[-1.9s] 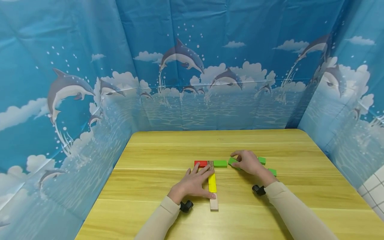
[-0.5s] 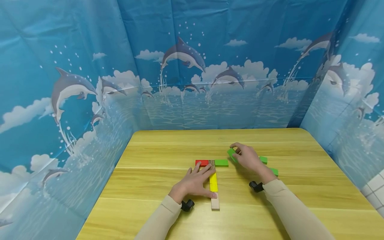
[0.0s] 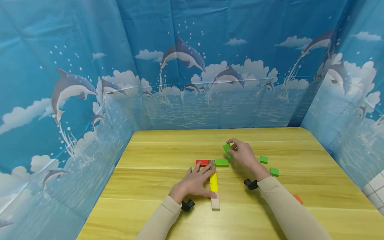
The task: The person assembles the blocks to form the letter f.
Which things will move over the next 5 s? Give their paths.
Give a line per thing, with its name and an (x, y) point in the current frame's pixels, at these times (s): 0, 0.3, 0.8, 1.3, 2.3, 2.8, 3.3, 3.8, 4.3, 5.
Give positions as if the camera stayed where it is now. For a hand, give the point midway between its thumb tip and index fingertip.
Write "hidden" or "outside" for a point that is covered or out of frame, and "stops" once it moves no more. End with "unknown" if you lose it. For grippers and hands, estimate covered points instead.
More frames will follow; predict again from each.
long green block: (227, 149) (225, 149) (218, 150) (212, 152) (211, 154) stops
right hand: (233, 147) (230, 146) (224, 147) (217, 148) (217, 151) (217, 150) (220, 147) (229, 146) (248, 153) (277, 175)

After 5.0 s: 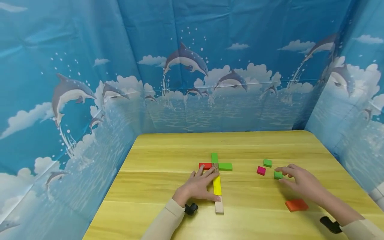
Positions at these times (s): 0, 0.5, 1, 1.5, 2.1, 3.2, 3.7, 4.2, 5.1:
orange rectangular block: (296, 205) (296, 205) (296, 206) (297, 205) (299, 204) (280, 186) (266, 175) (256, 165) (232, 153)
right hand: (282, 176) (291, 193) (296, 204) (297, 206) (296, 201) (280, 180) (270, 169) (259, 160) (237, 148)

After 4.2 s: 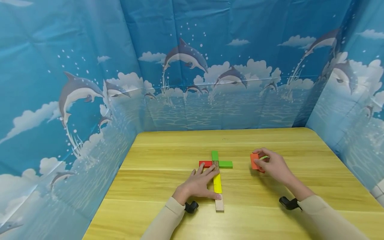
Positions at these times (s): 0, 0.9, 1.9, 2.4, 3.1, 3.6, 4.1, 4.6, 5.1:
orange rectangular block: (255, 161) (232, 150) (221, 144) stops
right hand: (259, 157) (236, 145) (227, 141) (227, 142) (226, 144) (226, 144) (227, 142) (231, 139) (242, 138)

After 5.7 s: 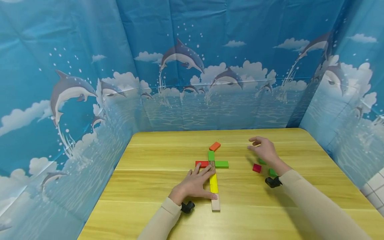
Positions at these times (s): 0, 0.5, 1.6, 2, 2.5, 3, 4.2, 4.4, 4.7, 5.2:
small green square block: (262, 161) (262, 161) (263, 158) (264, 158) (262, 156) (260, 153) (235, 146) (231, 145) (228, 143) (226, 141)
right hand: (254, 144) (263, 153) (267, 158) (268, 158) (266, 155) (264, 152) (240, 146) (236, 145) (233, 143) (231, 141)

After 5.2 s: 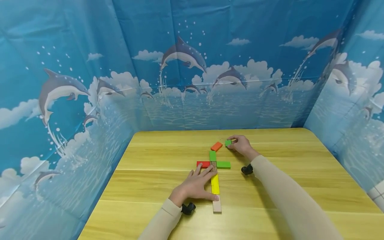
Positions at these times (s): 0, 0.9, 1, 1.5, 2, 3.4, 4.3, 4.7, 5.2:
right hand: (233, 143) (231, 142) (231, 142) (230, 143) (233, 142) (247, 146) (258, 160) (260, 165) (262, 167)

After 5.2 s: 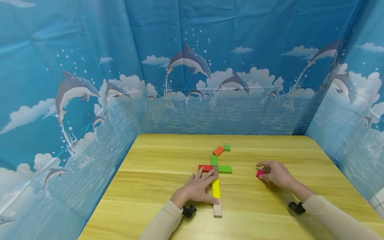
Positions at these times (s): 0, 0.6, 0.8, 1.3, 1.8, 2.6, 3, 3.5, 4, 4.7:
small magenta square block: (260, 174) (260, 175) (260, 175) (260, 175) (259, 171) (256, 162) (252, 158) (247, 154) (242, 153) (237, 150)
right hand: (263, 171) (263, 173) (263, 174) (263, 175) (263, 169) (259, 160) (256, 157) (251, 154) (247, 152) (242, 149)

